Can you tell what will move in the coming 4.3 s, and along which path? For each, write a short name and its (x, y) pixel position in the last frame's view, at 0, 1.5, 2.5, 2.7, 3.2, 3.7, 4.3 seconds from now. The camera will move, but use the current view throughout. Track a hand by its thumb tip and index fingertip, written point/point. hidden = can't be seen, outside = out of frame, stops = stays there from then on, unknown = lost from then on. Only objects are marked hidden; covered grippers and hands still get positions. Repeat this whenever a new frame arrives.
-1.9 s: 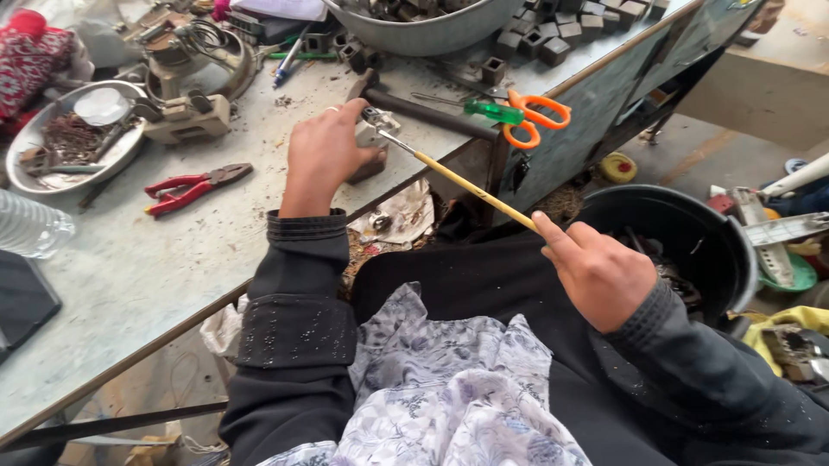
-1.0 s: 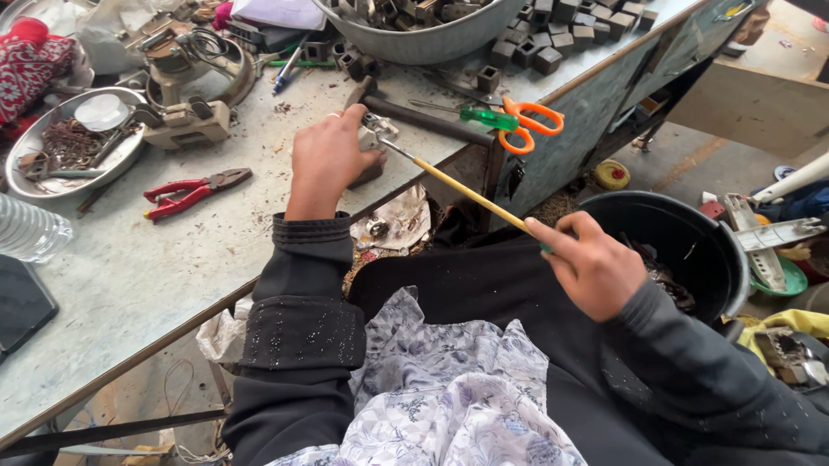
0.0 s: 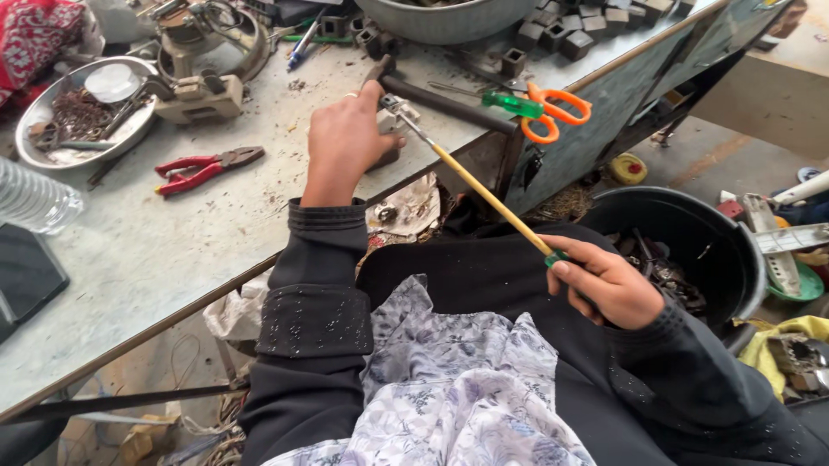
long screwdriver with yellow shaft and green handle: (503, 210) (503, 209) (509, 199) (509, 196) (513, 191) (515, 196) (508, 197)
right hand: (562, 267)/(538, 239) (562, 262)/(538, 237) (576, 240)/(551, 226) (576, 235)/(552, 221) (583, 231)/(560, 218) (581, 237)/(557, 220) (571, 243)/(550, 225)

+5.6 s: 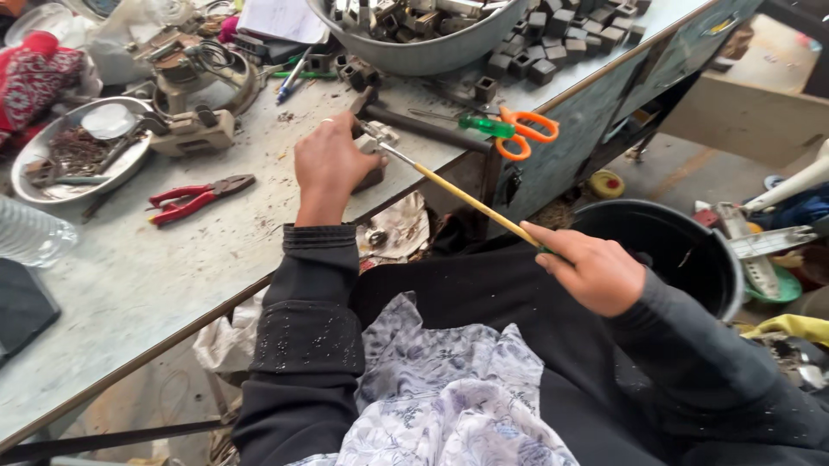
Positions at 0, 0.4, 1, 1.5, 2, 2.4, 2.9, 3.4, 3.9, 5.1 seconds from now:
long screwdriver with yellow shaft and green handle: (482, 208) (484, 202) (487, 214) (483, 212) (522, 165) (443, 116) stops
right hand: (539, 259)/(522, 218) (543, 257)/(531, 214) (531, 265)/(525, 232) (524, 261)/(521, 224) (568, 214)/(561, 181) (481, 134)/(466, 114) (397, 162)/(396, 151) (386, 143)/(393, 138) (388, 145)/(394, 135) (391, 148)/(391, 139)

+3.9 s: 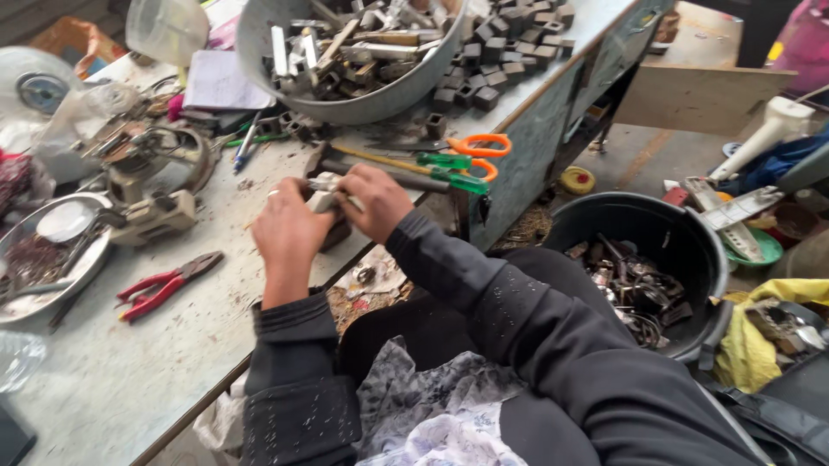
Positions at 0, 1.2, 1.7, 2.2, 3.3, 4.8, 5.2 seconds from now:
long screwdriver with yellow shaft and green handle: (399, 164) (399, 164) (399, 164) (399, 164) (444, 179) (444, 255) (459, 229)
left hand: (334, 215)/(302, 193) (330, 213)/(307, 186) (337, 202)/(306, 180) (338, 204)/(310, 179) (335, 207)/(309, 184) (334, 204)/(307, 183) (348, 171)/(292, 137)
right hand: (341, 197)/(344, 186) (344, 200)/(342, 191) (341, 194)/(344, 188) (377, 173)/(378, 164) (501, 216)/(489, 179) (507, 288)/(484, 265) (522, 271)/(499, 248)

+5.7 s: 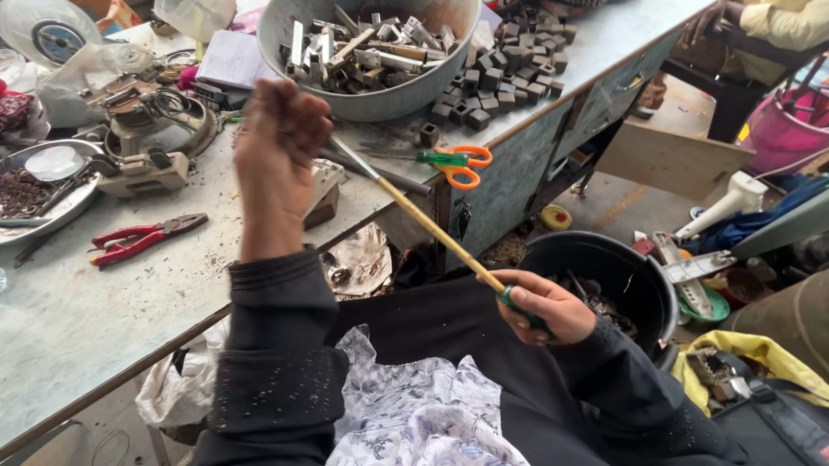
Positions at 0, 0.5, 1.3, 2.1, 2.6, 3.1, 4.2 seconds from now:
long screwdriver with yellow shaft and green handle: (456, 247) (430, 255) (415, 244) (398, 240) (402, 247) (388, 257) (401, 240)
left hand: (263, 87)/(289, 88) (344, 192)/(298, 157) (338, 196)/(314, 163) (335, 193)/(314, 166) (334, 188)/(312, 163) (339, 185)/(318, 165) (338, 192)/(316, 163)
right hand: (519, 286)/(488, 276) (495, 291)/(474, 269) (487, 286)/(467, 264) (476, 292)/(462, 265) (467, 299)/(453, 268) (462, 306)/(449, 271) (476, 289)/(463, 256)

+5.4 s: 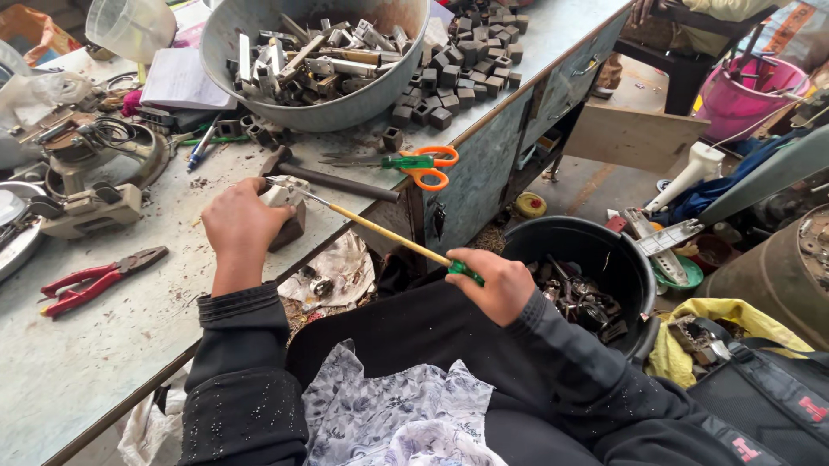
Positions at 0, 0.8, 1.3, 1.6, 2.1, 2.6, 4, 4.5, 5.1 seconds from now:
long screwdriver with yellow shaft and green handle: (402, 241) (406, 241) (416, 239) (417, 245) (420, 242) stops
right hand: (452, 281)/(455, 253) (450, 278)/(454, 258) (469, 274)/(464, 265) (464, 277)/(458, 267) (470, 276)/(465, 265) (471, 275)/(466, 263) (464, 263)/(461, 244) (473, 261)/(461, 250) (477, 260)/(465, 250)

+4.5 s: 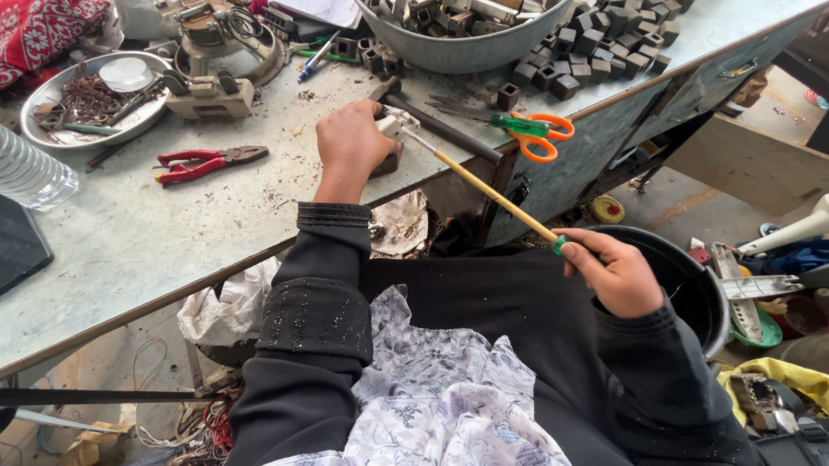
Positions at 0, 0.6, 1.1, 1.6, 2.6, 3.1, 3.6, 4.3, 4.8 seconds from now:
long screwdriver with yellow shaft and green handle: (510, 206) (514, 207) (513, 207) (511, 208) (505, 194) (441, 148) (412, 117) stops
right hand: (567, 247)/(554, 232) (571, 247)/(558, 233) (570, 245)/(556, 236) (570, 245)/(552, 240) (545, 248)/(543, 224) (469, 180)/(470, 158) (423, 150)/(423, 138) (401, 132)/(406, 128) (398, 130)/(403, 126)

